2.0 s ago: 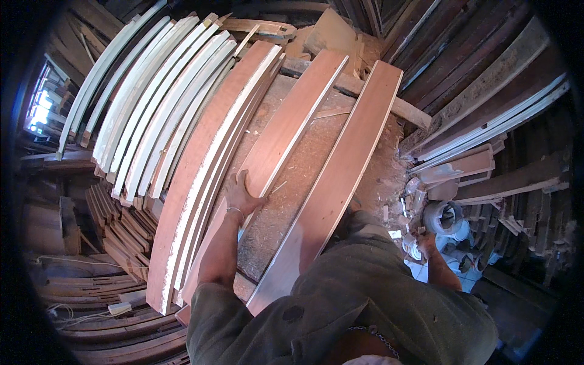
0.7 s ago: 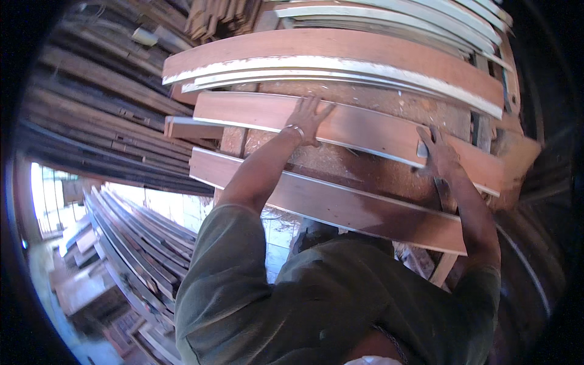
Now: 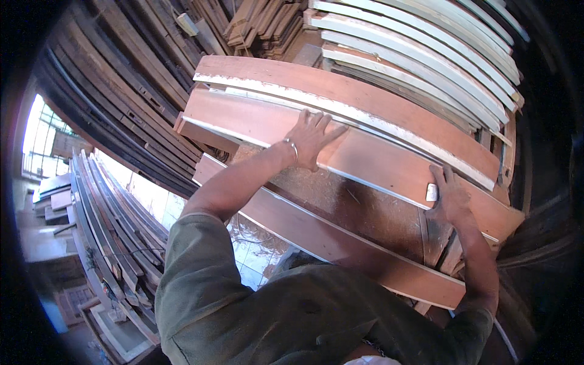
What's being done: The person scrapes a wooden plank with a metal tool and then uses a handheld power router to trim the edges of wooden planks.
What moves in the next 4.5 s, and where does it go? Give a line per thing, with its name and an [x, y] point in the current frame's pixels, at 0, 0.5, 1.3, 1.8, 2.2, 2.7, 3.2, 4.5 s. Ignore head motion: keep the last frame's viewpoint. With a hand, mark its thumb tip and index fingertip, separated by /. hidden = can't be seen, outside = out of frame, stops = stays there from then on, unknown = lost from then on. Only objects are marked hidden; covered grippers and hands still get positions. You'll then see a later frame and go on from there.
reddish wooden plank with white edges: [360, 155] [352, 84] [325, 99] stops
reddish wooden plank with white edges: [319, 239] [319, 239] [315, 225] [321, 217] [334, 215] [440, 161] stops
metal scraper with wooden handle: [432, 193] [429, 124] [431, 236] [385, 245] [408, 234] [357, 284] [294, 250] outside
left hand: [315, 169]/[347, 126] [316, 103]/[334, 70] [258, 199]/[237, 201] [267, 211]/[279, 206] [277, 229]/[276, 222] [257, 296]/[253, 294] [262, 304]/[262, 303] [317, 307]/[321, 303]
right hand: [432, 212]/[436, 167] [428, 145]/[428, 103] [418, 228]/[426, 221] [373, 253]/[385, 249] [398, 241]/[406, 228] [353, 291]/[362, 274] [301, 263]/[303, 246] outside

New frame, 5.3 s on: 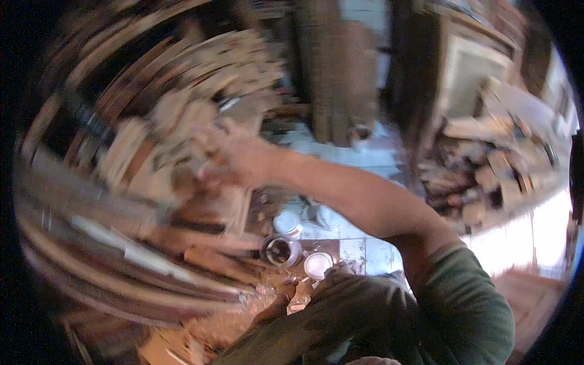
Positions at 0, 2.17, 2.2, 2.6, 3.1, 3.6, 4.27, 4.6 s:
corded handheld power router: hidden [569, 171] [571, 172] hidden outside outside outside outside
left hand: [297, 282]/[296, 280] [552, 134]/[551, 140] [554, 138]/[554, 144] [555, 260]/[553, 274] outside outside unknown
right hand: [210, 173]/[203, 126] [398, 302]/[391, 307] [405, 302]/[399, 308] [482, 289]/[479, 291] outside unknown

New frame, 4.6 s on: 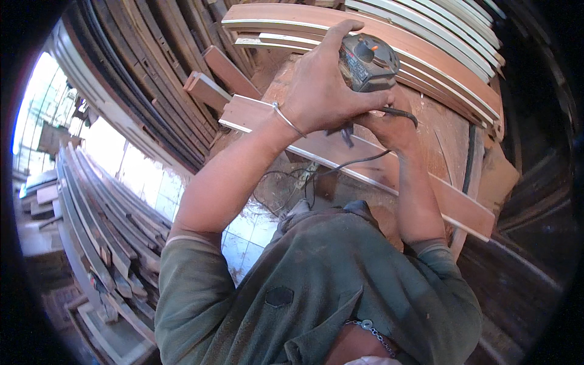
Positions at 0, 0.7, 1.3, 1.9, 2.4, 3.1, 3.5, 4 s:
reddish wooden plank with white edges: [360, 160] [360, 160] [360, 160] [360, 160] [310, 150] [315, 166] [322, 169] [324, 173]
corded handheld power router: [367, 69] [398, 120] [349, 75] [304, 60] [327, 84] [317, 124] [326, 125] [312, 124]
left hand: [388, 104]/[361, 31] [413, 135]/[404, 86] [345, 68]/[335, 56] [235, 140]/[234, 139] [222, 123]/[212, 129] [222, 128]/[223, 134] [220, 128]/[220, 134] [216, 129]/[219, 134]
right hand: [345, 120]/[361, 81] [341, 141]/[352, 98] [334, 109]/[339, 80] [291, 88]/[310, 56] [304, 107]/[307, 102] [306, 147]/[299, 127] [312, 148]/[305, 126] [298, 131]/[291, 128]

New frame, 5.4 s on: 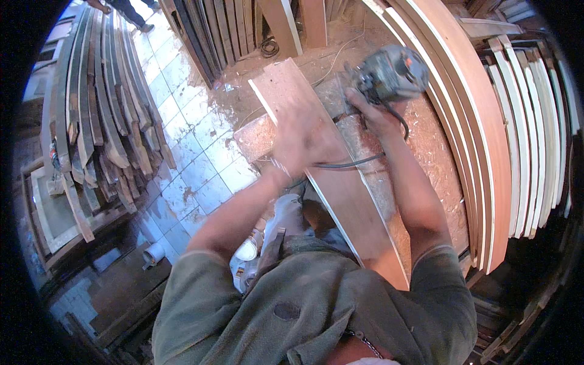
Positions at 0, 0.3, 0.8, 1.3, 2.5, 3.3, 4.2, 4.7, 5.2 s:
reddish wooden plank with white edges: [336, 178] [327, 169] [327, 169] [325, 183] [323, 187] [336, 172] [361, 231] stops
corded handheld power router: [391, 77] [424, 166] [414, 231] [400, 247] [379, 207] [368, 126] [461, 254] [461, 298] [476, 287]
left hand: [322, 140]/[312, 119] [357, 249]/[365, 243] [366, 290]/[369, 282] [290, 148]/[269, 144] [294, 151]/[282, 142] [376, 184]/[346, 133] [454, 280]/[480, 272] [446, 317]/[474, 311] [337, 215]/[341, 211]
right hand: [348, 93]/[368, 72] [388, 177]/[395, 150] [390, 245]/[401, 223] [379, 257]/[390, 234] [364, 211]/[365, 193] [349, 145]/[364, 117] [416, 242]/[433, 221] [440, 276]/[457, 259] [464, 276]/[470, 269]

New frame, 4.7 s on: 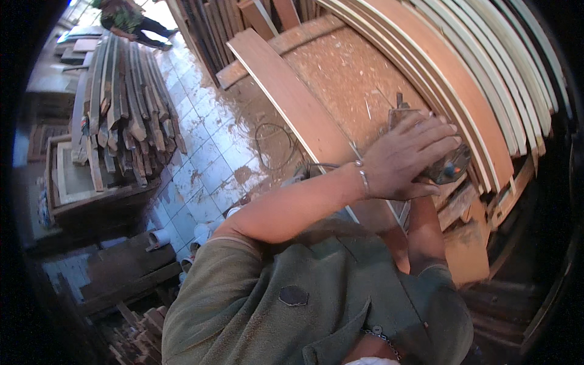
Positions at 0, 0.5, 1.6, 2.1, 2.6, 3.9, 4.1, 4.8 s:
reddish wooden plank with white edges: [324, 137] [322, 149] [298, 134] [296, 131] [285, 118] [327, 179] [327, 179] [311, 164]
corded handheld power router: [438, 155] [482, 192] [360, 160] [354, 171] [322, 130] [399, 234] [398, 236] [374, 217]
left hand: [428, 188]/[450, 135] [290, 125]/[305, 139] [244, 112]/[256, 120] [246, 92]/[254, 101] [247, 94]/[257, 101] [346, 260]/[348, 256] [326, 245]/[325, 239] [304, 172]/[280, 135]
right hand: [396, 138]/[411, 118] [458, 178]/[465, 173] [336, 176]/[342, 149] [349, 161]/[349, 146] [310, 136]/[310, 121] [381, 243]/[397, 216] [381, 243]/[398, 218] [366, 218]/[376, 196]

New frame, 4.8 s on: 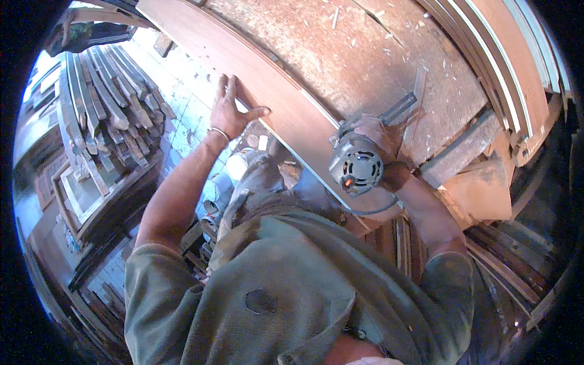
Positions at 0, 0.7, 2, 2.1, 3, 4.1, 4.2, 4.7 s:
reddish wooden plank with white edges: [274, 100] [250, 65] [300, 128] stops
corded handheld power router: [357, 162] [273, 28] [418, 236] [418, 236] [386, 211] [409, 238] [410, 236] [401, 226]
left hand: [266, 112]/[230, 77] [295, 125]/[268, 89] [365, 258]/[370, 248] [367, 245]/[365, 239] [354, 218]/[350, 219] [370, 269]/[370, 261] [370, 266]/[372, 258] [361, 251]/[363, 243]
right hand: [349, 161]/[355, 134] [254, 55]/[264, 24] [411, 232]/[421, 215] [409, 227]/[420, 215] [383, 194]/[390, 180] [404, 222]/[415, 215] [402, 221]/[415, 214] [395, 206]/[405, 198]

